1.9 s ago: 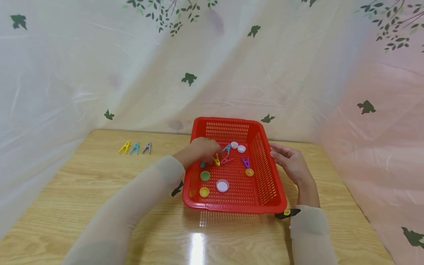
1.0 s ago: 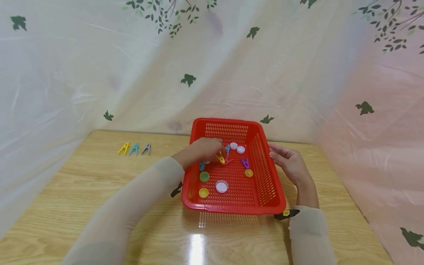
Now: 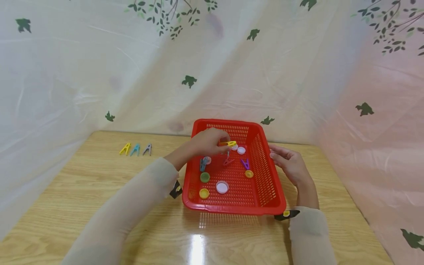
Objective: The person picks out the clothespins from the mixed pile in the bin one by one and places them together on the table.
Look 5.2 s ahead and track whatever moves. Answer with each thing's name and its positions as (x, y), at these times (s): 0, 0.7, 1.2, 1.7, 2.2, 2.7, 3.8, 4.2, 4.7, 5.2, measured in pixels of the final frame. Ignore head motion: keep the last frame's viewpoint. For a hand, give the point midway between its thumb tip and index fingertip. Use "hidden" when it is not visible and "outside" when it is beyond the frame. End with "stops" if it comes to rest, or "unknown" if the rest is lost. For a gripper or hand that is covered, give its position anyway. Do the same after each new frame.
yellow clothespin: (231, 144) (207, 129) (180, 129) (164, 135) (160, 144) (163, 150) (161, 150) stops
left hand: (231, 148) (208, 133) (183, 132) (167, 138) (162, 147) (165, 153) (162, 155) (161, 152) (160, 152) (161, 147)

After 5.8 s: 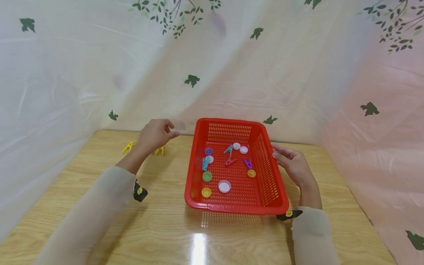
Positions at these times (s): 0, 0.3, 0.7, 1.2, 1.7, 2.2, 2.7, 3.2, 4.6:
left hand: (177, 132) (189, 131) (208, 136) (219, 151) (218, 161) (213, 161) (210, 163) (207, 164) (207, 166)

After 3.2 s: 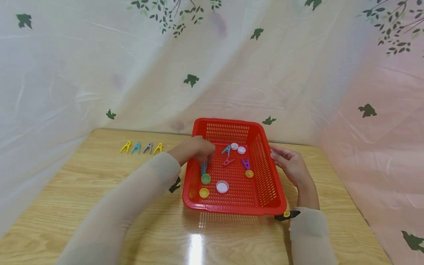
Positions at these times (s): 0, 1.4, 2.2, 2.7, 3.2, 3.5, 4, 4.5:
bright blue clothespin: (204, 169) (206, 166) (214, 149) (206, 129) (175, 128) (156, 133) (132, 142) (123, 152)
left hand: (206, 164) (206, 166) (214, 150) (204, 131) (176, 130) (158, 134) (133, 144) (126, 154)

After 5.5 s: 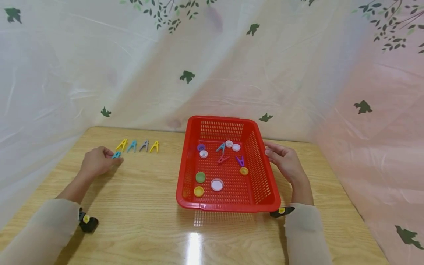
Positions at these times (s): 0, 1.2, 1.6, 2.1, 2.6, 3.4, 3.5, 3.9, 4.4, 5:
red clothespin: (223, 158) (223, 158) (223, 158) (223, 158) (223, 158) (223, 158) (223, 158) (221, 160) (221, 167) (223, 165)
left hand: (117, 158) (154, 126) (182, 124) (208, 133) (225, 144) (228, 158) (227, 159) (225, 162) (222, 167) (223, 166)

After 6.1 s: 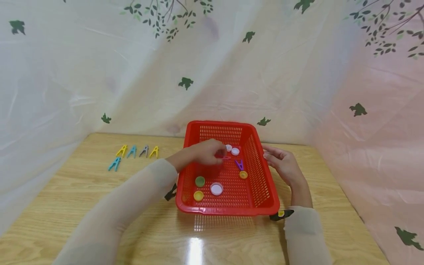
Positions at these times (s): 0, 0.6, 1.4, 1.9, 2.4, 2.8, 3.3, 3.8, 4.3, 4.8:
red clothespin: (226, 158) (224, 149) (196, 138) (167, 141) (136, 149) (125, 154) (125, 159) (126, 161) (128, 163) (127, 166)
left hand: (225, 160) (222, 151) (198, 141) (170, 144) (138, 151) (130, 156) (128, 162) (129, 164) (132, 166) (131, 162)

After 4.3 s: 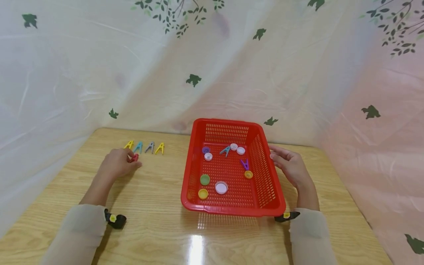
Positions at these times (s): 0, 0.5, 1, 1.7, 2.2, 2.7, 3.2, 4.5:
left hand: (138, 161) (137, 158) (141, 149) (175, 128) (204, 132) (228, 138) (230, 145) (226, 162)

